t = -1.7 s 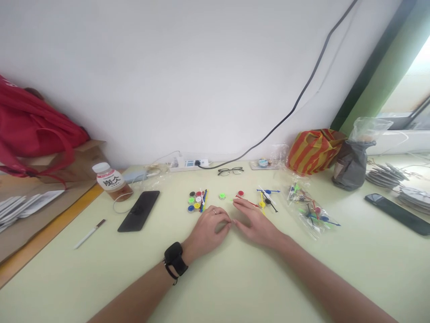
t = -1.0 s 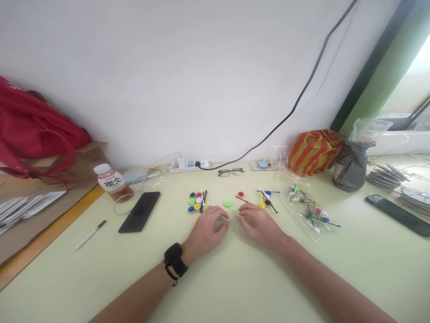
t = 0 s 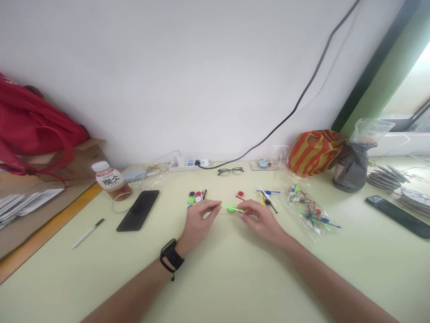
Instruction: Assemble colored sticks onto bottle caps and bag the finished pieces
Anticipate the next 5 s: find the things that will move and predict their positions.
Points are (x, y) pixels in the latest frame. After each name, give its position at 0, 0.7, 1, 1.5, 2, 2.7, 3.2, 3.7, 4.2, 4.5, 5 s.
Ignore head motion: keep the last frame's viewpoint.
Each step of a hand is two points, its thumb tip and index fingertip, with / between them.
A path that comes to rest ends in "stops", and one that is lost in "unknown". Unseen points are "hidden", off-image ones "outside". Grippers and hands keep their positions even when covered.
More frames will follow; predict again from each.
green cap with green stick: (231, 209) (231, 209) (231, 208) (230, 209) (230, 213) (232, 220) stops
left hand: (220, 208)/(222, 205) (222, 211)/(224, 210) (222, 216)/(225, 207) (222, 219)/(227, 210) (222, 220)/(227, 216) (227, 226)/(233, 223) (219, 218)/(225, 204) (221, 216)/(225, 210) (228, 230)/(232, 209) (217, 213)/(222, 202) (221, 216)/(226, 207)
right hand: (241, 214)/(237, 209) (244, 207)/(243, 210) (242, 209)/(241, 210) (242, 214)/(241, 212) (241, 218)/(239, 216) (241, 219)/(238, 222) (242, 214)/(243, 213) (244, 212)/(242, 212) (242, 219)/(237, 208) (240, 216)/(247, 239) (250, 215)/(243, 204)

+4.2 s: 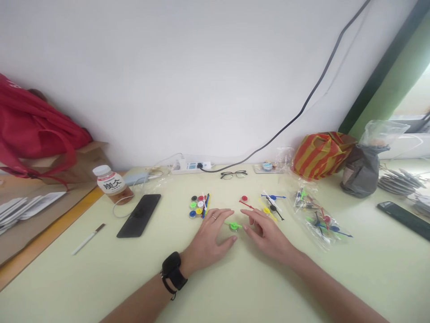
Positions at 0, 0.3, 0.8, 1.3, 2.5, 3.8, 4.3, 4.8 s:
green cap with green stick: (234, 227) (234, 227) (234, 227) (234, 227) (235, 225) (247, 229) (254, 221) (258, 216)
red cap: (245, 198) (245, 198) (245, 198) (245, 198) (245, 198) (236, 211) (234, 224) (231, 228)
red stick: (249, 205) (249, 205) (249, 205) (246, 207) (255, 203) (247, 212) (248, 205) (242, 213)
left hand: (233, 237)/(237, 215) (221, 219)/(226, 208) (225, 222)/(230, 213) (226, 224)/(231, 216) (232, 232)/(236, 231) (236, 242)/(243, 222) (232, 237)/(241, 224) (235, 232)/(234, 229)
right hand: (247, 226)/(241, 213) (245, 223)/(252, 248) (255, 221)/(247, 210) (255, 223)/(246, 214) (263, 213)/(254, 209) (254, 216)/(247, 217) (253, 221)/(248, 210) (255, 214)/(250, 211)

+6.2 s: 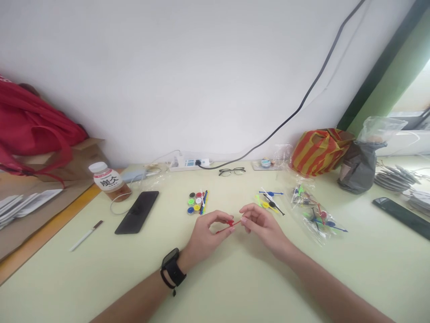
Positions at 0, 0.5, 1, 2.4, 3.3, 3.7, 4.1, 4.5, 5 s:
green cap with green stick: (264, 204) (264, 204) hidden (257, 211) (239, 231) (240, 230) (239, 233) (237, 230) (231, 236)
red cap: (230, 222) (231, 225) (234, 222) (219, 207) hidden hidden (222, 219) stops
red stick: (233, 224) (235, 225) (236, 224) (219, 206) hidden hidden (224, 217) (224, 219) (226, 214)
blue cap with blue stick: (271, 193) (271, 193) (271, 193) hidden (234, 221) (238, 221) stops
white cap with white stick: (269, 199) (269, 199) (269, 199) hidden (243, 225) (246, 226) (246, 229) (243, 226) (241, 227)
yellow cap with yellow stick: (266, 205) (266, 205) hidden (262, 216) (250, 233) (251, 231) (247, 245) (247, 242) (245, 241)
black cap with black stick: (272, 204) (272, 204) (272, 204) hidden (257, 229) (261, 235) (266, 243) (258, 234) (258, 233)
left hand: (234, 229)/(232, 223) (236, 231)/(237, 221) (233, 224)/(234, 218) (209, 198)/(221, 203) (234, 233)/(234, 212) (234, 236)/(240, 219) (232, 236)/(237, 229) (230, 231)/(233, 235) (223, 230)/(226, 235)
right hand: (241, 218)/(241, 215) (241, 218)/(241, 217) (249, 212)/(245, 210) (254, 214)/(246, 204) (240, 238)/(234, 214) (247, 222)/(245, 213) (247, 233)/(255, 231) (248, 240)/(251, 244) (247, 237)/(248, 239)

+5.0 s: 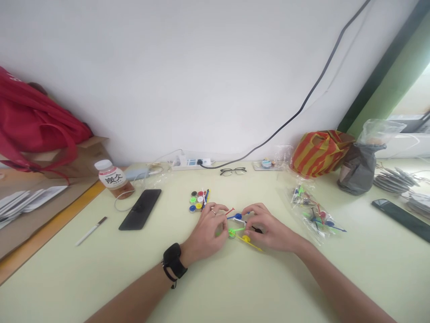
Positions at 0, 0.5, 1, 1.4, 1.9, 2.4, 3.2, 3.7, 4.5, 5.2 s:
red stick: (228, 212) (228, 216) stops
yellow cap with yellow stick: (246, 239) (245, 234) (243, 231) stops
small clear plastic bag: hidden hidden hidden (288, 181) (291, 180) (289, 158) (233, 181) (233, 186) (230, 173) (227, 168)
left hand: (224, 227)/(227, 232) (237, 237)/(242, 215) (236, 237)/(242, 215) (233, 195)/(236, 191) (219, 193)/(221, 190) (217, 181)/(218, 179) (225, 191)/(224, 194) (221, 170)/(221, 174) (211, 160)/(209, 162) (209, 156)/(214, 157)
right hand: (247, 235)/(248, 237) (247, 246)/(240, 209) (245, 222)/(241, 201) (293, 176)/(294, 179) (295, 182)/(299, 188) (302, 159)/(304, 158) (243, 167)/(243, 163) (240, 170)/(241, 168) (243, 173)/(242, 171) (248, 160)/(243, 167)

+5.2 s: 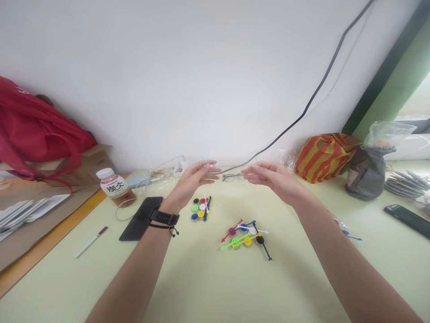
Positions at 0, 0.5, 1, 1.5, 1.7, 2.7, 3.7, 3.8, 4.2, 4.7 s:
red cap: (232, 231) (232, 231) (232, 231) (232, 231) (232, 231) (236, 210) (221, 196) stops
red stick: (232, 231) (232, 231) (232, 231) (232, 231) (232, 231) (236, 210) (221, 195) stops
blue cap with blue stick: (244, 228) (244, 228) (244, 228) (244, 228) (244, 228) (244, 228) (244, 228) (244, 228) (251, 224) (248, 217)
white cap with white stick: (253, 231) (253, 231) (253, 231) (253, 231) (253, 231) (253, 231) (253, 231) (253, 231) (256, 230) (258, 195)
small clear plastic bag: (230, 175) (235, 188) (233, 221) (229, 204) (229, 200) (222, 192) (226, 191) stops
left hand: (211, 164)/(217, 164) (211, 165)/(237, 183) (225, 195)/(246, 200) (234, 224)/(249, 203) (229, 214)/(240, 196) (216, 203)/(220, 185) (221, 198)/(230, 190) stops
right hand: (252, 167)/(247, 173) (271, 204)/(226, 188) (284, 278)/(229, 227) (251, 232)/(226, 214) (248, 208)/(232, 205) (246, 204)/(243, 206) (249, 195)/(249, 198) (248, 212)/(248, 211) (247, 223)/(242, 225) (267, 187)/(262, 185)

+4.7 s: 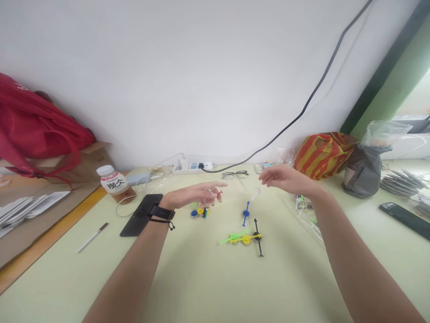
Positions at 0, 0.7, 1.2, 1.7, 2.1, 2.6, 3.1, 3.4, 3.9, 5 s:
green cap with green stick: (233, 239) (233, 239) (233, 239) (233, 239) (233, 239) (233, 239) (233, 239) (233, 239) (233, 239) (238, 202)
red cap: (218, 196) (224, 196) (226, 197) (218, 198) (218, 198) (219, 198) (224, 201) (227, 202) (228, 206) hidden
red stick: (218, 195) (224, 195) (226, 197) (218, 198) (218, 198) (219, 198) (224, 201) (227, 202) (228, 205) hidden
blue cap with blue stick: (246, 214) (246, 214) (246, 214) (246, 212) (252, 205) (252, 174) (236, 192) (226, 200) (230, 201) hidden
white cap with white stick: (256, 192) (233, 189) (226, 189) (216, 194) (215, 196) (215, 197) (221, 201) (226, 198) (229, 196) hidden
small clear plastic bag: (224, 190) (229, 191) (229, 191) (225, 191) (225, 192) (225, 192) (228, 194) (230, 194) (232, 193) (234, 200)
left hand: (218, 196)/(229, 187) (224, 200)/(235, 187) (227, 200)/(239, 187) (219, 194)/(228, 187) (216, 188)/(229, 187) (216, 187)/(229, 188) (225, 187)/(240, 189) (228, 185)/(243, 191) (229, 194)/(241, 191) (244, 209)/(240, 205)
right hand: (266, 185)/(261, 182) (242, 179)/(244, 181) (237, 180)/(238, 188) (249, 221)/(245, 217) (250, 199)/(253, 201) (262, 174)/(259, 175) (245, 186)/(239, 186) (242, 175)/(234, 187) (253, 170)/(248, 173) (244, 197)/(239, 200)

